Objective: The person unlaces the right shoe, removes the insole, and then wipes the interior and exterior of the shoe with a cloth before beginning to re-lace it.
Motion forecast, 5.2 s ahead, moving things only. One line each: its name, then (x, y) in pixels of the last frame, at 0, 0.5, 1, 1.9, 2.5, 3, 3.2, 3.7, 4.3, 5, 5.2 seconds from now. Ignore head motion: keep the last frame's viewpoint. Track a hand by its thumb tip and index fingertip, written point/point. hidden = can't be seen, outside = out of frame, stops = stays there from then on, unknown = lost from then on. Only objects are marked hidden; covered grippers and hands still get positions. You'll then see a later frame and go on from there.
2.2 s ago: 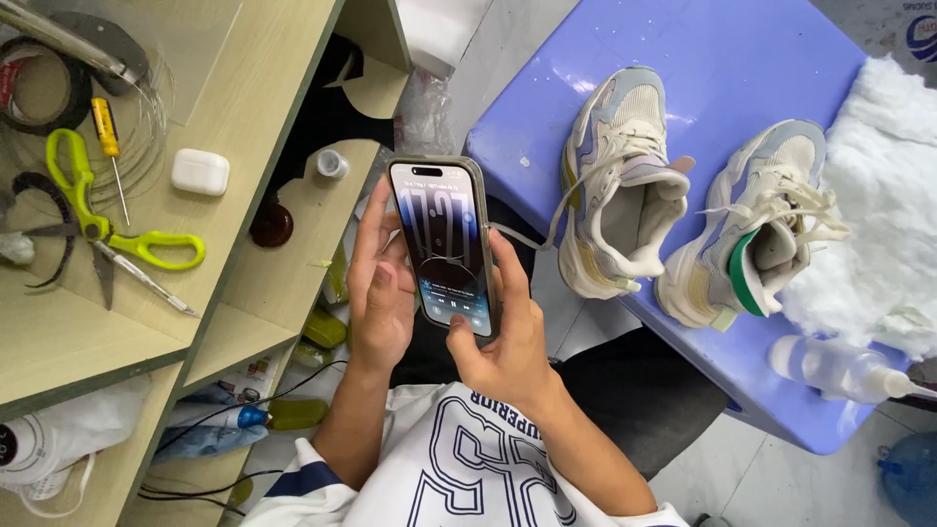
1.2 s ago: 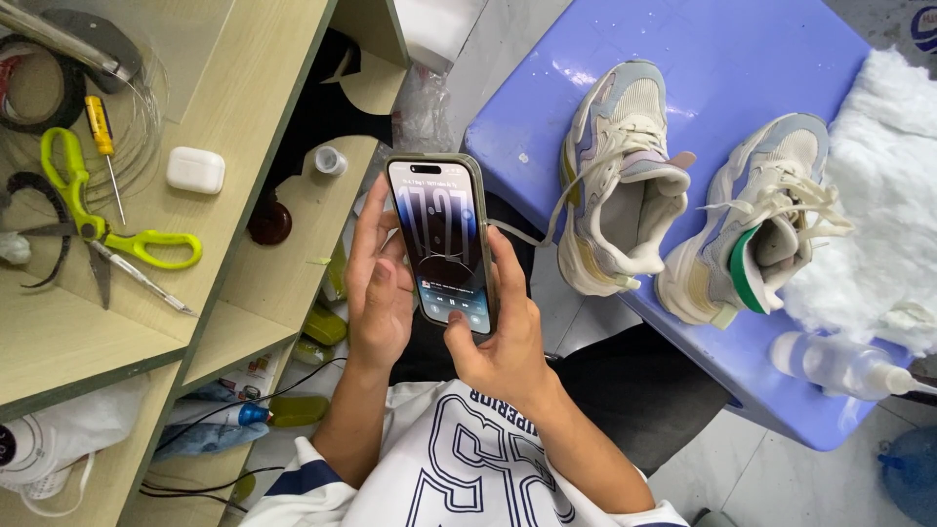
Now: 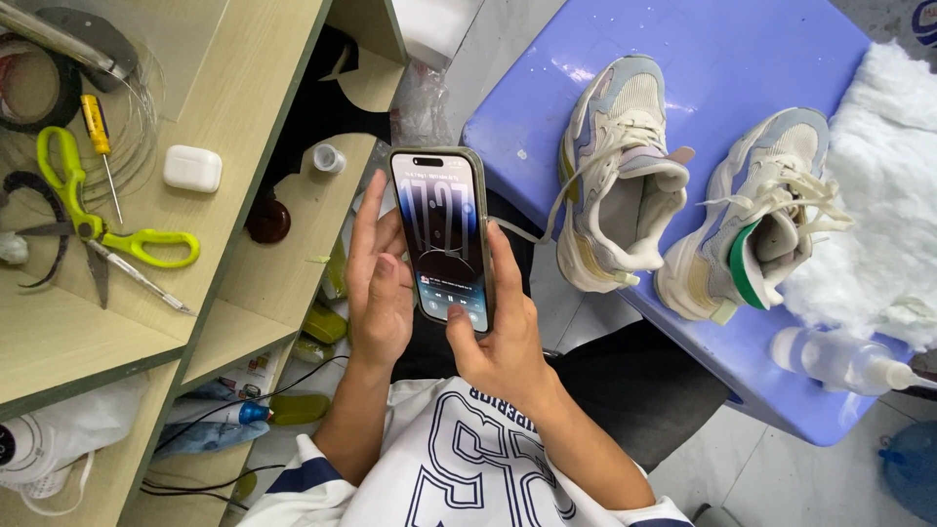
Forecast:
smartphone in grey case: (441, 239) (443, 236) (442, 236) (437, 240) (437, 237) (425, 251) (431, 250) (416, 248) (439, 236) (459, 242) (457, 243)
left hand: (383, 259)/(376, 178) (388, 255)/(382, 175) (386, 254)/(382, 177) (395, 251)/(381, 177) (447, 261)/(389, 179) (425, 241)/(414, 193) (432, 239)/(404, 192) (412, 224)/(410, 192) (421, 223)/(416, 196) (387, 251)/(403, 195) (388, 255)/(403, 196)
right hand: (460, 307)/(493, 225) (463, 300)/(498, 217) (459, 303)/(495, 220) (449, 302)/(484, 223) (440, 301)/(474, 222) (416, 317)/(434, 244) (422, 311)/(439, 237) (417, 324)/(429, 238) (438, 312)/(469, 223) (474, 316)/(506, 224) (473, 316)/(505, 225)

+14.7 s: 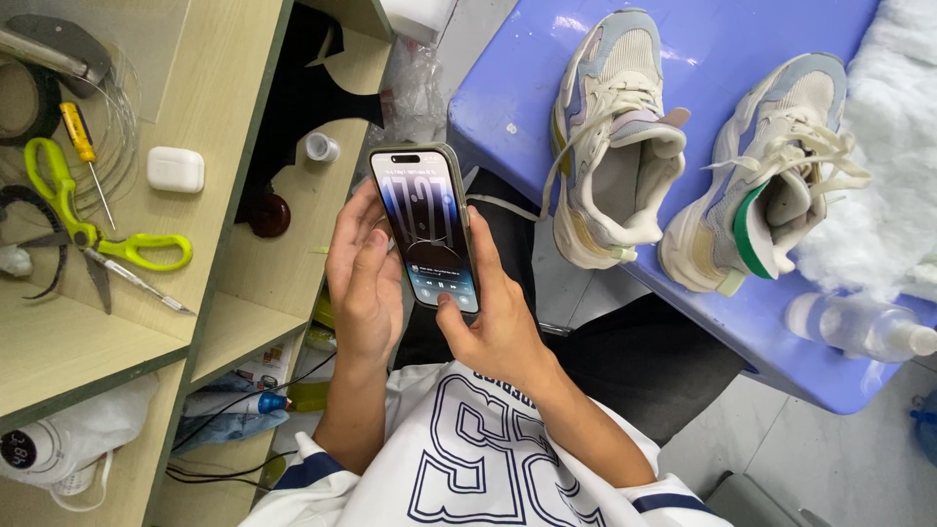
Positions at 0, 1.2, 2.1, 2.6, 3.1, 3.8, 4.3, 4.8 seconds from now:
smartphone in grey case: (425, 228) (423, 231) (418, 231) (418, 229) (442, 224) (453, 231) (447, 232) (445, 228)
left hand: (379, 238)/(375, 182) (376, 239)/(371, 186) (381, 235)/(372, 182) (386, 233)/(374, 179) (430, 245)/(400, 175) (492, 296)/(409, 190) (434, 268)/(405, 185) (431, 268)/(401, 182)
right hand: (449, 299)/(474, 210) (445, 302)/(468, 213) (444, 298)/(464, 209) (440, 297)/(465, 205) (450, 297)/(485, 208) (462, 305)/(493, 216) (463, 301)/(487, 225) (459, 298)/(487, 216)

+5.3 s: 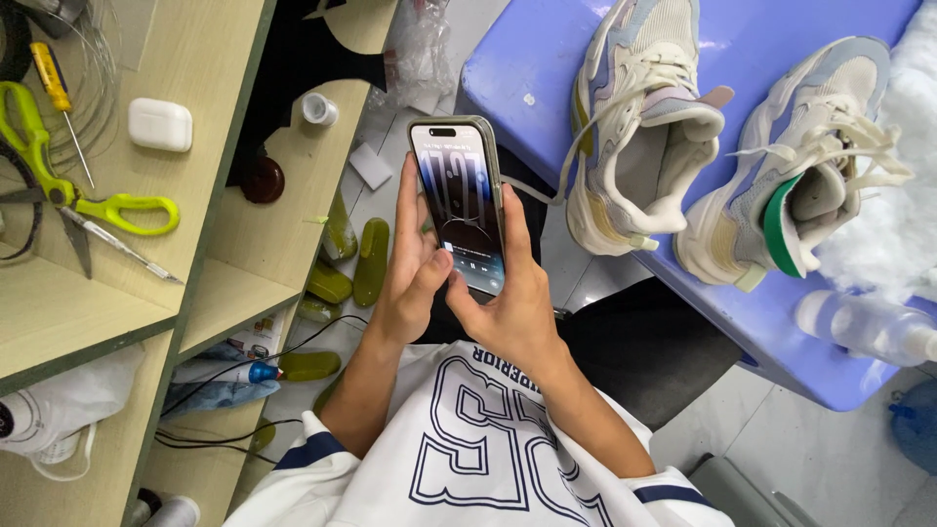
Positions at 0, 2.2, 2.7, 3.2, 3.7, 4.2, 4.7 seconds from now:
cream and pastel sneaker (right foot): (792, 161) (792, 161) (792, 161) (792, 161) (797, 176) (796, 224) (796, 224)
green and grey insole: (788, 225) (788, 225) (788, 225) (788, 225) (814, 261) (922, 343) outside
right hand: (459, 272)/(513, 182) (498, 333)/(483, 299) (501, 330)/(488, 299) (734, 326)/(811, 310) (801, 291)/(804, 268) outside outside

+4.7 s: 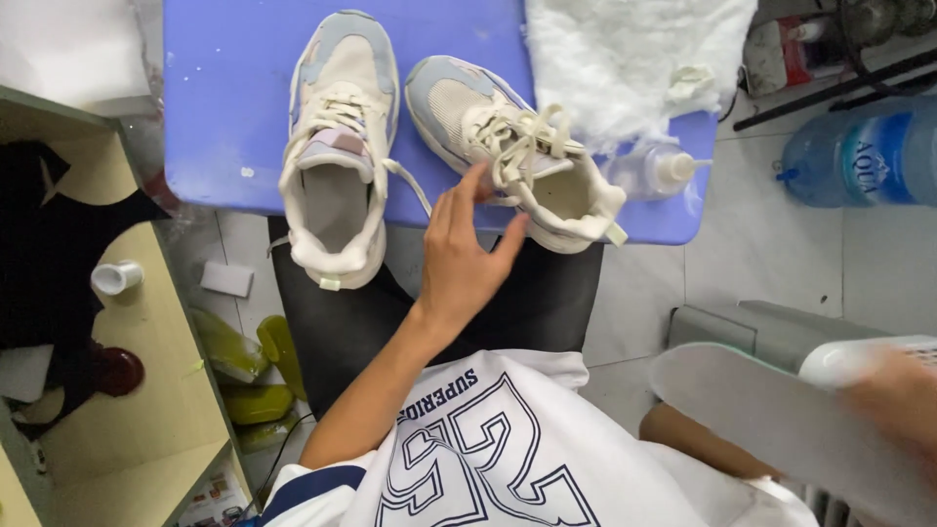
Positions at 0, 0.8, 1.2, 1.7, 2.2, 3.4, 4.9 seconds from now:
cream and pastel sneaker (right foot): (512, 154) (528, 191) (523, 195) (523, 187) (522, 191) (524, 180) (516, 175)
green and grey insole: (791, 425) (606, 272) (618, 242) (649, 252) (663, 226) (583, 256) (589, 216)
left hand: (527, 215)/(484, 162) (492, 239)/(480, 193) (489, 229)/(481, 198) (489, 222)/(484, 199) (490, 228)/(474, 193) (486, 224)/(488, 219) (427, 202)/(429, 206)
right hand: (704, 325)/(718, 326) (567, 238)/(563, 219) (589, 177)/(586, 181) (493, 218)/(507, 214) (622, 167)/(626, 170) (566, 224)/(571, 208) (562, 192)/(562, 188)

